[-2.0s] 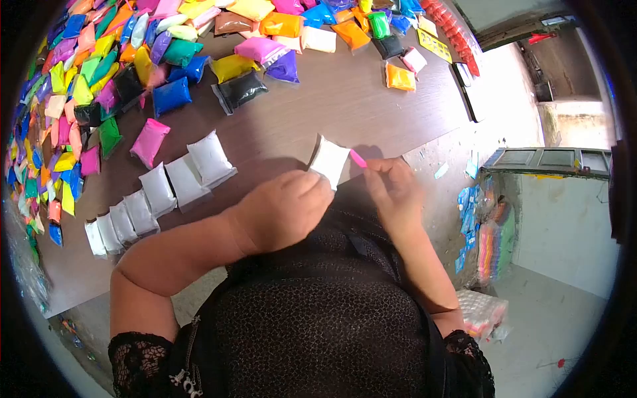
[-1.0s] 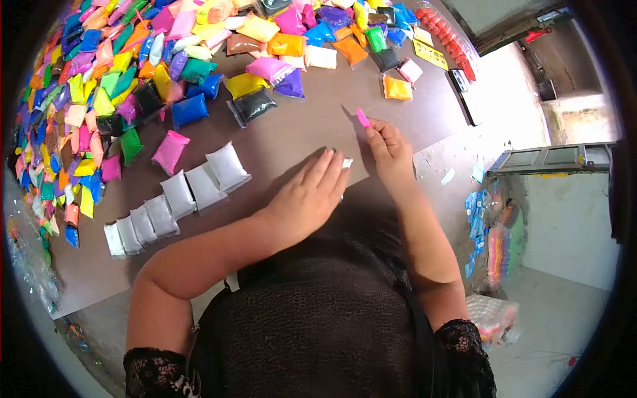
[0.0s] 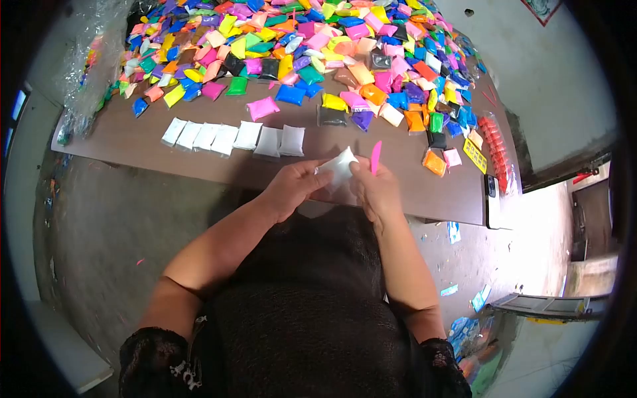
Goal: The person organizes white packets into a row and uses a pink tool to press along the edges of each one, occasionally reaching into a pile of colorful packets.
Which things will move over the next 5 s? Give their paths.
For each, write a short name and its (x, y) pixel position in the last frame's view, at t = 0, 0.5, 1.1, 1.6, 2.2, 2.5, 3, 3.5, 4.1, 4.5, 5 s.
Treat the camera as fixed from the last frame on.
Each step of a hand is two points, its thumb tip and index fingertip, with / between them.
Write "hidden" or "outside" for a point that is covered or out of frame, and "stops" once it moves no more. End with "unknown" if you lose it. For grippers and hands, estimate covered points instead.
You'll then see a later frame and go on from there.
pink plastic tool: (375, 156) (366, 145) (364, 126) (367, 132) (370, 133) stops
white packet: (338, 168) (338, 162) (302, 143) stops
left hand: (327, 170)/(336, 168) (313, 182)/(316, 166) (312, 161)/(312, 128) (317, 168)/(316, 133) (274, 164)/(262, 120) (285, 167)/(277, 125) (295, 163)/(291, 125) (319, 169)/(319, 135) (272, 152)/(261, 111) (249, 150)/(248, 126) (305, 167)/(305, 130)
right hand: (354, 164)/(349, 160) (352, 154)/(350, 150) (358, 132)/(359, 126) (362, 136)/(361, 131) stops

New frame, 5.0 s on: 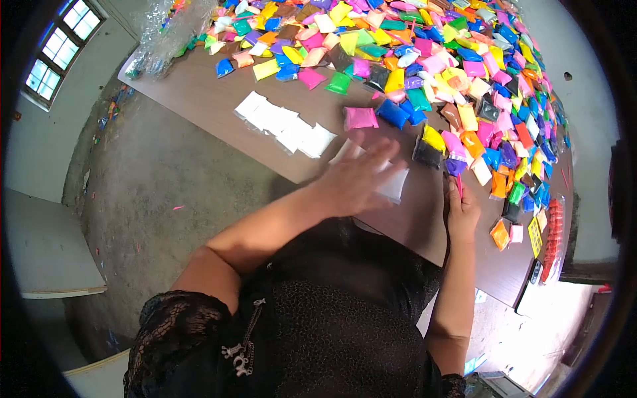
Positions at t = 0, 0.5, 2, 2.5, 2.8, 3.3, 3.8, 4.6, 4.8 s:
pink plastic tool: (459, 186) (458, 184) (469, 216) (469, 214) (483, 217) (459, 243) (454, 248) (443, 239) (449, 238)
white packet: hidden hidden hidden (454, 98) (438, 232) stops
left hand: (387, 201)/(402, 164) (380, 201)/(395, 169) (421, 79)/(425, 77) (449, 91)/(449, 98) (421, 235)/(439, 230) (420, 246)/(435, 235) (423, 241)/(439, 238) stops
right hand: (452, 185)/(451, 180) (452, 185)/(452, 180) (468, 220)/(471, 208) (470, 218)/(472, 211) (476, 220)/(475, 217) (466, 248)/(464, 248) (454, 258)/(454, 256) (445, 249)/(449, 251) (450, 247)/(453, 252)

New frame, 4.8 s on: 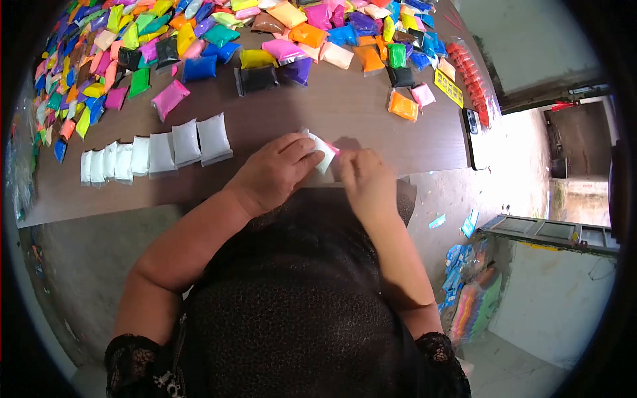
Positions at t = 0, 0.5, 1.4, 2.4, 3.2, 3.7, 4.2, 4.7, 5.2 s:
pink plastic tool: (334, 149) (360, 141) hidden (366, 163) (308, 133) (326, 133) (324, 151) (331, 132) (344, 138)
white packet: (320, 151) (319, 152) (323, 153) (318, 147) (311, 141) (310, 145) (306, 147) stops
left hand: (308, 169)/(319, 155) (306, 171)/(320, 155) (315, 172)/(324, 152) (304, 175)/(318, 157) (292, 177)/(305, 155) (293, 188)/(300, 168) (292, 181)/(312, 159) (290, 179)/(312, 158) (295, 154)/(322, 129)
right hand: (342, 158)/(350, 159) (367, 152)/(372, 152) (519, 359)/(502, 366) (372, 176)/(369, 170) (330, 134)/(332, 130) (334, 149)/(339, 141) (330, 162)/(332, 158) (341, 142)/(344, 143) (351, 151)/(353, 147)

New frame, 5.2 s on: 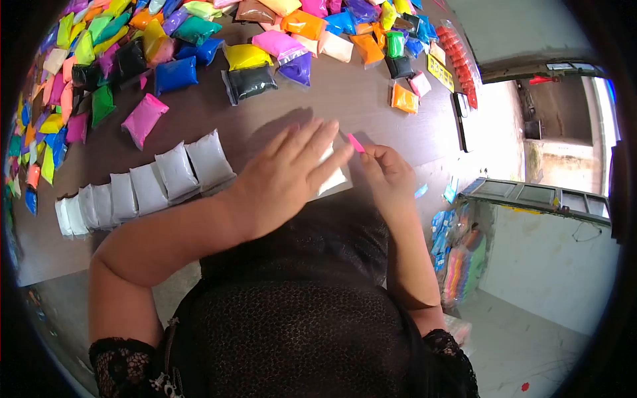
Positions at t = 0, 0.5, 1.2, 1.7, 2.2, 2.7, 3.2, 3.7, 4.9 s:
pink plastic tool: (355, 143) (362, 152) (356, 152) (331, 156) (327, 157) (330, 153) (337, 144) (341, 145) (333, 151)
white packet: (327, 170) (340, 177) (320, 159) (319, 161) (316, 159) (317, 160) (322, 159) hidden (319, 159)
left hand: (315, 174)/(344, 144) (320, 189)/(337, 172) (310, 198)/(322, 175) stops
right hand: (365, 158)/(365, 152) (366, 164)/(359, 162) (362, 165)/(363, 162) (345, 166)/(349, 161) (341, 169)/(343, 163) (347, 159)/(350, 155) stops

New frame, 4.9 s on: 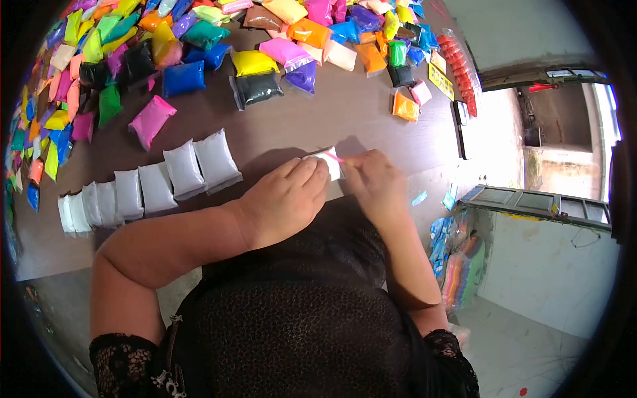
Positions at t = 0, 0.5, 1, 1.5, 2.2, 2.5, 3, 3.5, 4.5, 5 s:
pink plastic tool: (335, 157) (345, 148) (350, 143) (344, 150) (346, 177) (336, 173) (346, 148) (318, 152) (357, 145) (343, 159)
left hand: (310, 197)/(323, 177) (312, 197)/(324, 175) (312, 198)/(324, 176) (312, 206)/(317, 177) (317, 206)/(327, 182) (319, 206)/(332, 187) (314, 207)/(329, 187) (313, 208)/(328, 187) (316, 204)/(336, 184) (301, 201)/(314, 180)
right hand: (349, 163)/(352, 161) (354, 160)/(357, 157) (354, 156)/(358, 154) (338, 159)/(343, 172) (341, 186)/(342, 192) (346, 182)/(353, 176) (353, 156)/(359, 156) (335, 152)/(343, 152) (360, 160)/(366, 161) (355, 169)/(357, 171)

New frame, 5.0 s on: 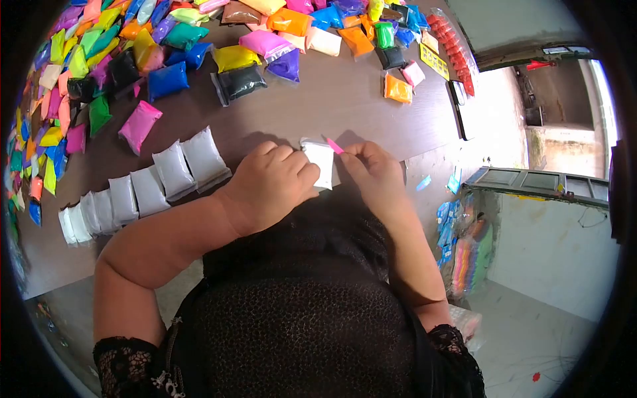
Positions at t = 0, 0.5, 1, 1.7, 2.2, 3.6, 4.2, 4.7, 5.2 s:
pink plastic tool: (334, 146) (325, 117) (351, 153) (360, 139) (363, 140) (327, 152) (348, 106) (353, 117) (328, 142)
white packet: (317, 164) (329, 177) (326, 166) (323, 164) (321, 155) (315, 155) (325, 154) (337, 153) (330, 149)
left hand: (293, 193)/(305, 170) (305, 196)/(316, 174) (309, 184)/(324, 169) (308, 183)/(323, 166) (303, 157)/(317, 135) (314, 185)/(329, 163) (319, 185)/(327, 168) (328, 184)/(336, 175) (332, 180)/(336, 174)
right hand: (347, 156)/(349, 158) (336, 130)/(331, 130) (359, 165)/(360, 161) (371, 150)/(374, 151) (373, 152)/(374, 152) (342, 156)/(343, 151) (353, 119)/(354, 117) (361, 127)/(362, 123) (347, 138)/(347, 138)

